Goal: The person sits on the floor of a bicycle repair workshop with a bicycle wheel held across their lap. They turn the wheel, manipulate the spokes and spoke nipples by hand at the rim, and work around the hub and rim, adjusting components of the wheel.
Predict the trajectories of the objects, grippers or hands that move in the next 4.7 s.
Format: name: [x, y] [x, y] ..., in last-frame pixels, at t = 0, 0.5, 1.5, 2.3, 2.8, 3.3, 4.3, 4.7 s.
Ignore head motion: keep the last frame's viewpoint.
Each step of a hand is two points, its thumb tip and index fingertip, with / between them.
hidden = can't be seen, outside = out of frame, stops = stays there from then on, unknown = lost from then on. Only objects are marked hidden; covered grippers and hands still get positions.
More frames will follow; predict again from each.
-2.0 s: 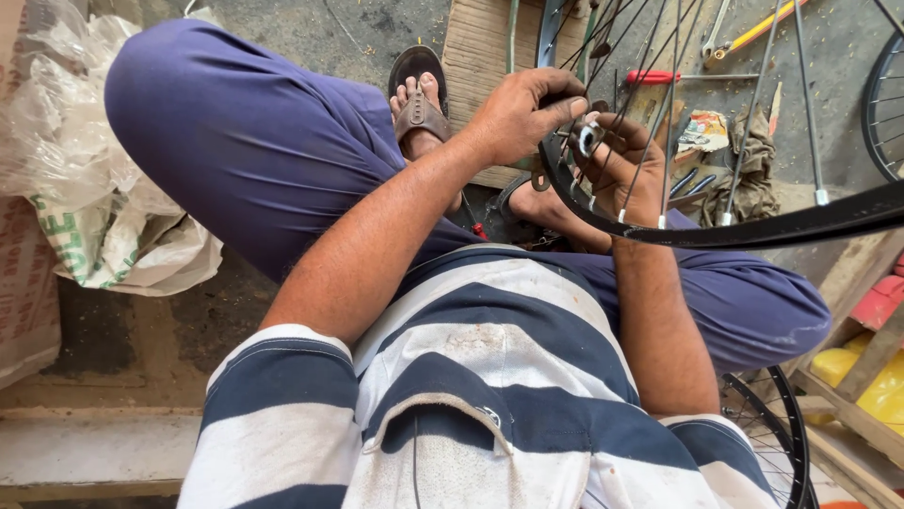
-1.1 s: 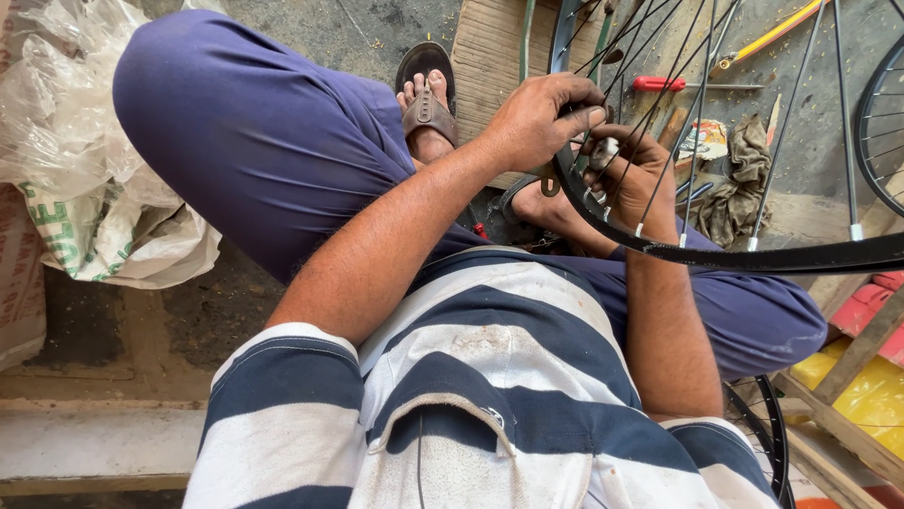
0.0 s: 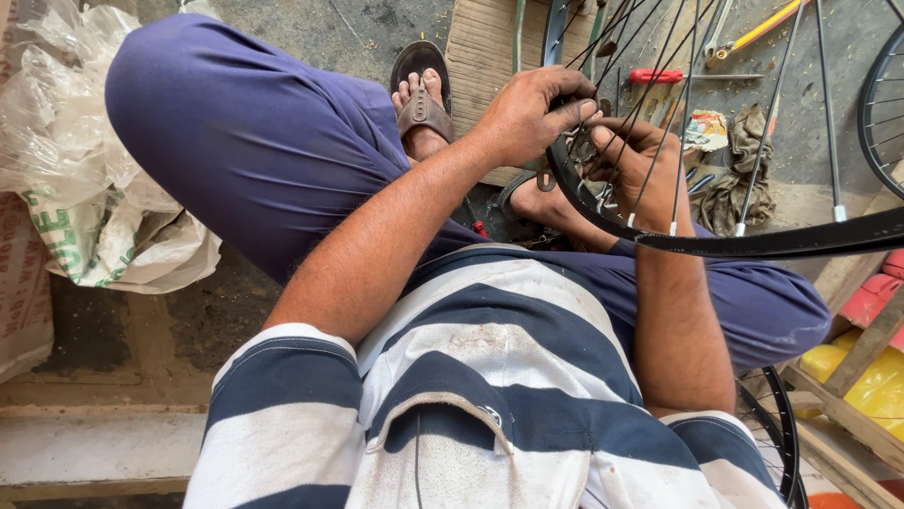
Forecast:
black spoked bicycle wheel: [713, 110] [711, 105] [733, 72] [719, 85] [716, 97] [722, 87] [715, 95] [713, 104]
left hand: [592, 108]/[591, 96] [585, 160]/[589, 132] [601, 162]/[576, 134] [582, 99]/[580, 76] [584, 124]/[587, 97] [599, 140]/[577, 119] [572, 155]/[584, 122] [569, 169]/[574, 128]
right hand: [595, 134]/[592, 126] [576, 178]/[591, 158] [569, 196]/[584, 194] [598, 166]/[609, 133] [564, 172]/[565, 139] [560, 185]/[574, 174] [590, 210]/[601, 196] [578, 202]/[590, 192]

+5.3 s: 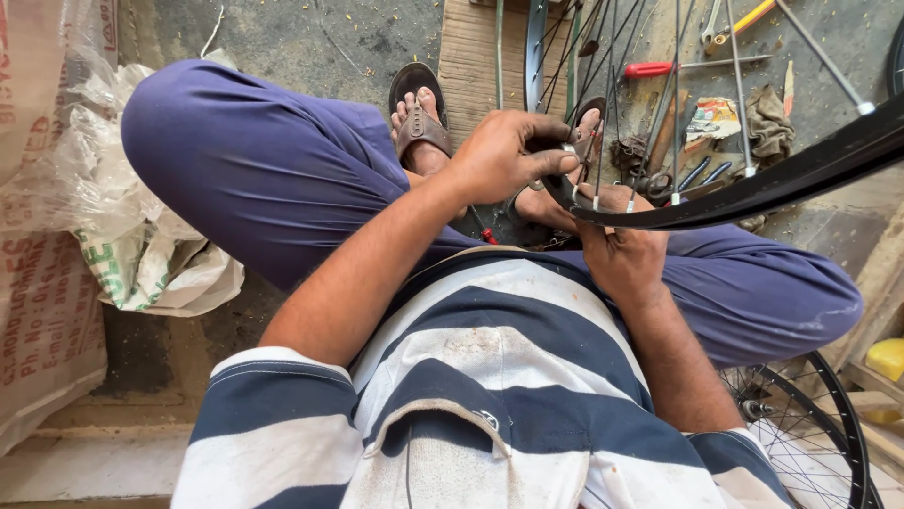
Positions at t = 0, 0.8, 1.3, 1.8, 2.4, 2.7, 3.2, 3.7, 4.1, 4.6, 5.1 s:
black spoked bicycle wheel: [692, 92] [697, 74] [699, 68] [708, 58] [701, 85] [703, 92] [695, 91] outside outside outside [748, 72]
small round metal spoke wrench: [568, 151] [563, 152] [560, 153] [572, 172] [565, 152] [561, 142] [563, 151] [582, 188] [550, 143] hidden hidden
left hand: [576, 166]/[565, 141] [588, 152]/[566, 110] [588, 162]/[567, 130] [579, 194]/[595, 164] [577, 105]/[573, 97] [571, 98]/[567, 86] [572, 162]/[560, 130] [562, 180]/[585, 169] [571, 161]/[547, 118] [541, 153]/[536, 122] [665, 201]/[655, 142]
right hand: [575, 203]/[584, 190] [571, 195]/[573, 177] [570, 199]/[574, 190] [596, 219]/[599, 197] [567, 127]/[572, 101] [562, 158]/[560, 125] [560, 189]/[581, 167] [596, 225]/[600, 211] [557, 192]/[565, 169] [534, 212]/[562, 142] [535, 125]/[546, 90]

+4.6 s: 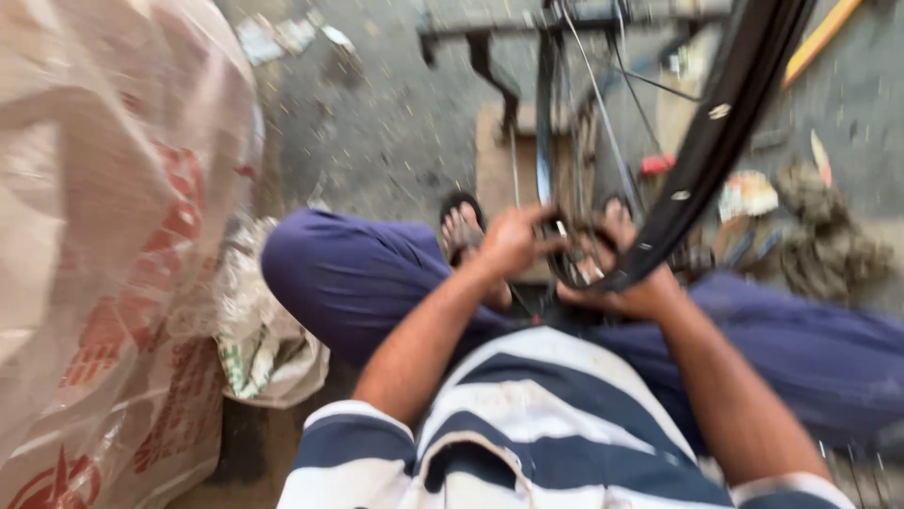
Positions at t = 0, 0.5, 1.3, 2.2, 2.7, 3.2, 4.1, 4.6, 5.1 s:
black spoked bicycle wheel: [650, 106] [652, 168] [665, 190] [674, 190] [675, 185] [686, 174] [688, 166] [674, 144] [665, 169]
small round metal spoke wrench: hidden hidden hidden hidden [609, 221] [581, 223] [588, 243] [594, 260] [550, 207]
left hand: [567, 245]/[560, 221] [614, 264]/[603, 223] [557, 296]/[557, 270] [559, 301]/[561, 273] [571, 304]/[569, 278] [581, 189]/[578, 178] [594, 232]/[580, 199] [581, 270]/[617, 253] [573, 221]/[576, 203]
right hand: [565, 295]/[580, 233] [559, 222]/[565, 194] [591, 236]/[586, 234] [601, 226]/[595, 225] [611, 219]/[608, 209] [582, 232]/[582, 215] [582, 266]/[589, 253] [624, 290]/[623, 279] [611, 287]/[614, 277]

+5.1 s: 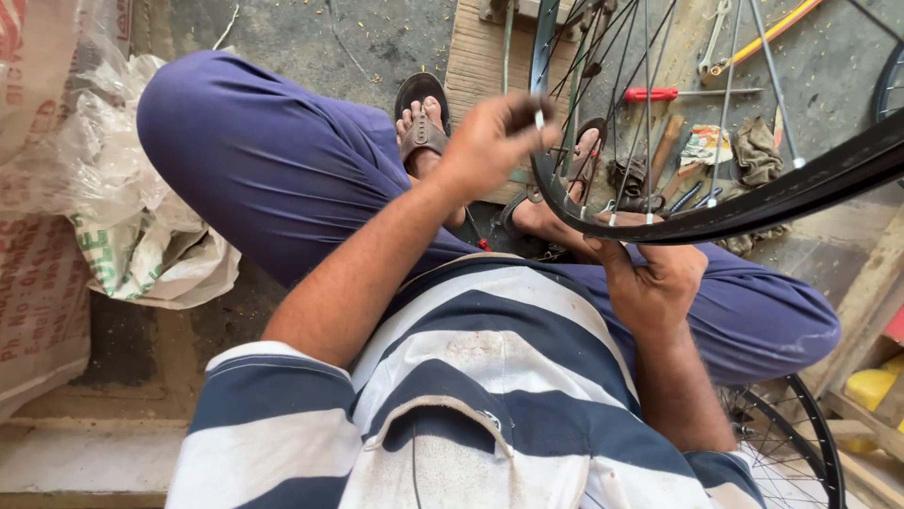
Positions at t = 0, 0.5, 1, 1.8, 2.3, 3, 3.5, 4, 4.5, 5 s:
black spoked bicycle wheel: [699, 102] [693, 105] [690, 100] [699, 90] [699, 98] [753, 1] [624, 63] [718, 89] [706, 91] [673, 72]
small round metal spoke wrench: [540, 120] [559, 159] [567, 158] [572, 175] [568, 161] [592, 155] [612, 150] [555, 156] [560, 156] [586, 167]
left hand: [564, 143]/[568, 121] [568, 177]/[568, 144] [597, 157]/[563, 138] [567, 123]/[564, 104] [574, 135]/[573, 115] [596, 160]/[578, 141] [619, 172]/[636, 148] [562, 170]/[562, 140] [563, 174]/[567, 142] [576, 171]/[606, 149]
right hand: [597, 227]/[603, 217] [601, 232]/[612, 217] [570, 208]/[576, 200] [575, 191]/[578, 159] [565, 175]/[578, 145] [565, 208]/[578, 185] [608, 197]/[616, 182] [593, 227]/[599, 220] [595, 227]/[603, 219] [623, 215]/[626, 215]

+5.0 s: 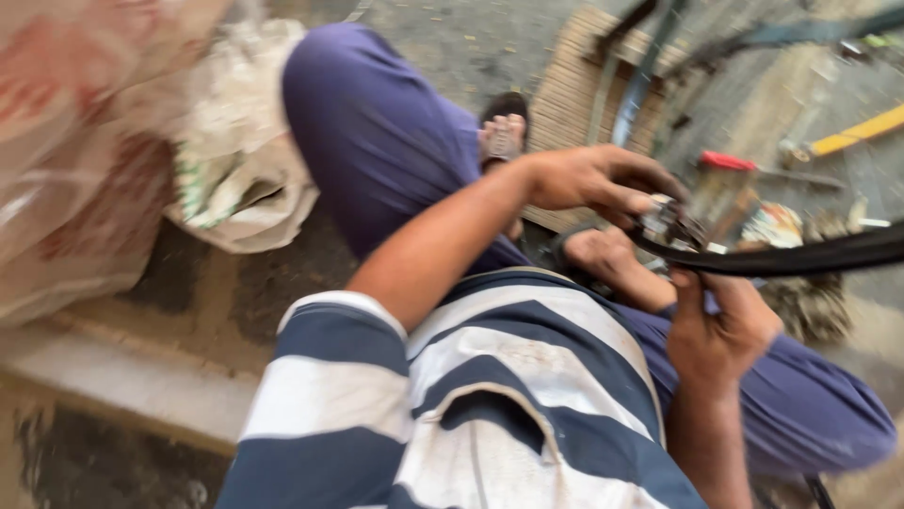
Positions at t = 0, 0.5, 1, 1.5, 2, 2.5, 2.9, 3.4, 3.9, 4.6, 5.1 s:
black spoked bicycle wheel: [770, 134] [748, 113] [758, 87] [812, 158] [792, 138] [708, 137] [803, 164] [786, 172] [788, 168] [773, 114] [692, 127]
small round metal spoke wrench: [657, 209] [663, 207] [656, 188] [674, 186] [673, 182] [672, 177] [671, 174] [634, 206] [635, 202] hidden hidden
left hand: [648, 209]/[681, 198] [658, 215]/[677, 209] [670, 198]/[654, 175] [669, 171]/[659, 110] [690, 178]/[678, 112] [722, 150]/[706, 79] [668, 164]/[662, 101] [658, 155]/[654, 97] [661, 154]/[656, 95] [678, 166]/[671, 112] [721, 143]/[711, 66]
right hand: [686, 262]/[690, 262] [676, 261]/[681, 253] [655, 225]/[665, 212] [662, 200]/[675, 178] [645, 189]/[663, 165] [650, 159]/[663, 145] [659, 173]/[671, 155] [640, 210]/[637, 177] [616, 206]/[635, 199] [647, 173]/[652, 162] [659, 148]/[666, 136]

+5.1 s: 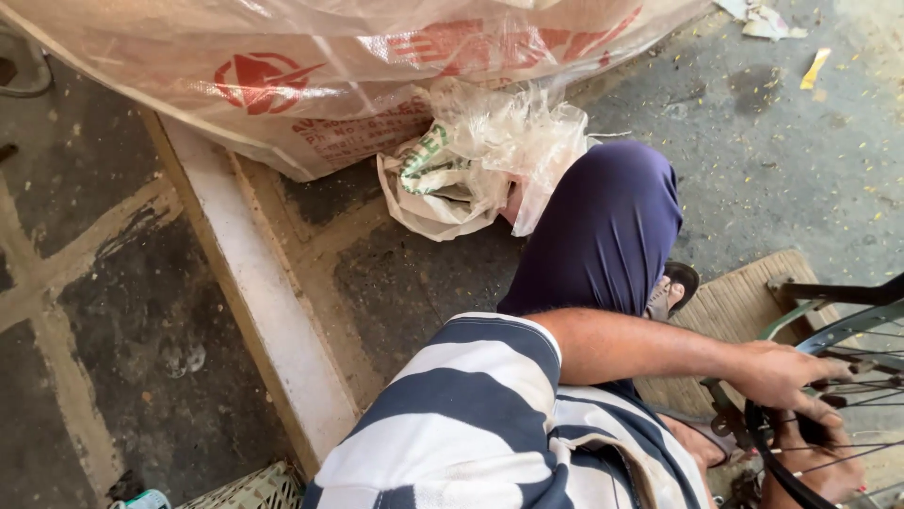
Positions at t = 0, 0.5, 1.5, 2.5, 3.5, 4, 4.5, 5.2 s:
black spoked bicycle wheel: [840, 410] [896, 383] outside outside [896, 503] [897, 499] [896, 498] outside
left hand: [867, 444]/[888, 375] [847, 413]/[854, 394] [737, 422]/[750, 399] outside/[825, 489] [687, 436]/[722, 426] [691, 436]/[725, 427] [692, 431]/[727, 425] [726, 455]/[759, 441]
right hand: [789, 403]/[803, 398] [805, 416]/[818, 408] [751, 426]/[759, 413] [789, 444]/[809, 434] [731, 419]/[720, 413] [741, 418]/[721, 416] [731, 423]/[735, 413] [759, 421]/[749, 418]

